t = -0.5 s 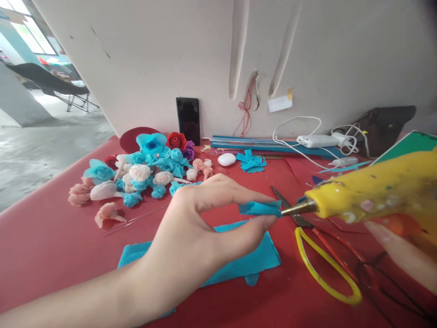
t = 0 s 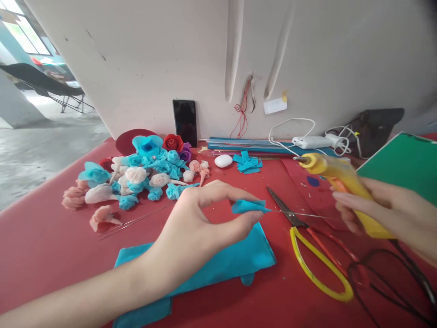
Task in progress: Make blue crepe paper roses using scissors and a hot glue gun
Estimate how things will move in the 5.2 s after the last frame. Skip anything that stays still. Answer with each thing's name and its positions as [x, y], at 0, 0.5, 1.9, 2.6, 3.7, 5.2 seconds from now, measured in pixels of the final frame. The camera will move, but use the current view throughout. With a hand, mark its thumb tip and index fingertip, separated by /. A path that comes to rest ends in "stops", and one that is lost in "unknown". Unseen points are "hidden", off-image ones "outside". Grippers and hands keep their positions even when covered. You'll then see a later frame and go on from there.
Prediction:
blue crepe paper rosebud: [249, 207] [253, 218] [278, 266] [281, 266] [280, 263] [280, 247]
yellow hot glue gun: [341, 180] [330, 203] [338, 202] stops
left hand: [257, 215]/[260, 212] [260, 224]/[266, 224] [291, 275]/[305, 278] [296, 277]/[301, 289] [279, 279]/[310, 261] [283, 260]/[281, 234]
right hand: [323, 194]/[335, 213] [320, 189]/[335, 196] [320, 273]/[303, 275] [318, 273]/[306, 273] [288, 273]/[280, 280] [285, 253]/[284, 286]

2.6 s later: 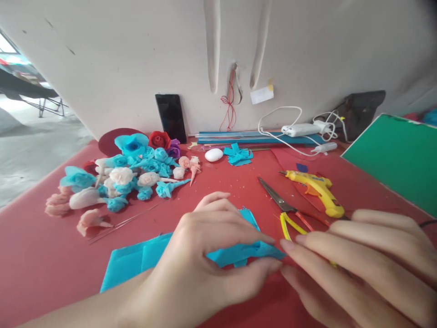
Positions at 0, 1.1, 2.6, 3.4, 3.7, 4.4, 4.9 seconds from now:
blue crepe paper rosebud: [262, 250] [263, 247] [263, 232] [266, 237] [264, 235] [257, 225] [260, 231]
left hand: [276, 258]/[279, 268] [262, 261]/[288, 242] [266, 243]/[264, 220] [267, 251]/[271, 223] [264, 248]/[265, 218] [262, 238]/[255, 208] [264, 240]/[257, 200]
right hand: [295, 252]/[285, 253] [271, 255]/[265, 262] [268, 238]/[268, 268] [268, 226]/[259, 232] [279, 227]/[279, 239] [302, 190]/[283, 203] [300, 174]/[297, 180]

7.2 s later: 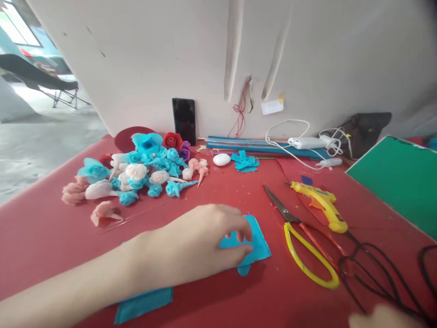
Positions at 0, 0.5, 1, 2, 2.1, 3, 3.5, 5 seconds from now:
blue crepe paper rosebud: hidden hidden hidden [243, 308] [245, 316] [248, 312] [248, 311] outside
folded blue crepe paper sheet: [236, 241] [210, 235] [207, 229] [198, 243] [197, 246] [199, 245] [197, 233] [204, 246]
blue crepe paper petal: hidden hidden hidden [195, 276] [195, 276] [195, 276] [195, 276] [204, 287]
left hand: [245, 248]/[250, 252] [201, 260]/[235, 252] [192, 232]/[216, 243] [168, 256]/[188, 257] [169, 253]/[182, 261] [161, 263]/[192, 263] [197, 285]/[196, 258] [203, 289]/[203, 286]

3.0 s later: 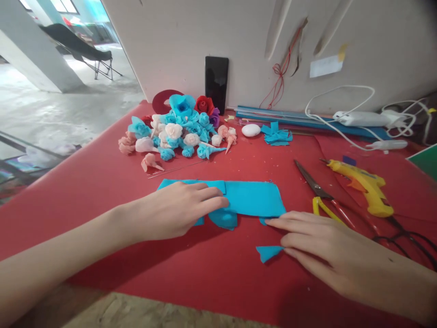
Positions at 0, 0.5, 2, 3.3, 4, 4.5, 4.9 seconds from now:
blue crepe paper rosebud: [268, 252] [268, 252] [241, 278] [241, 275] [252, 270] [314, 166] [389, 153]
folded blue crepe paper sheet: [227, 198] [225, 189] [230, 200] [228, 209] stops
blue crepe paper petal: [223, 219] [223, 219] [232, 227] [228, 215] [226, 199] [285, 177] [341, 147]
left hand: [196, 204]/[222, 209] [225, 225]/[224, 207] [231, 228]/[230, 227] [225, 203]/[221, 211] [217, 187]/[214, 195] [291, 154]/[289, 166] [351, 158]/[419, 171]
right hand: [296, 243]/[278, 254] [298, 241]/[282, 258] [273, 262]/[256, 266] [270, 260]/[254, 265] [279, 261]/[263, 261] [321, 187]/[300, 198] [367, 180]/[355, 176]

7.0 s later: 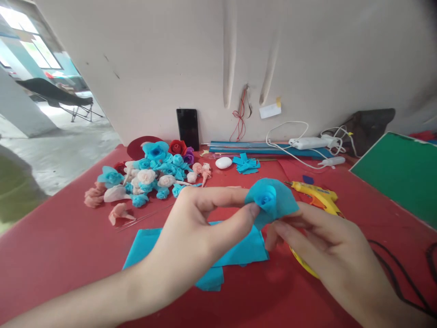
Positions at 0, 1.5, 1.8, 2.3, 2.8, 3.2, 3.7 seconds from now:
blue crepe paper rosebud: [266, 199] [268, 204] [263, 197] [223, 151] [251, 184] [260, 200] [260, 202]
blue crepe paper petal: [280, 199] [282, 208] [277, 202] [238, 161] [263, 193] [274, 202] [274, 207]
left hand: [260, 207]/[289, 204] [277, 213]/[275, 218] [267, 212]/[270, 222] [227, 164]/[234, 169] [259, 196]/[264, 203] [264, 211]/[269, 215] [269, 211]/[269, 192]
right hand: [274, 222]/[271, 242] [260, 233]/[258, 235] [260, 233]/[260, 246] [268, 203]/[275, 216] [273, 204]/[263, 201] [263, 224]/[266, 247] [268, 228]/[276, 260]

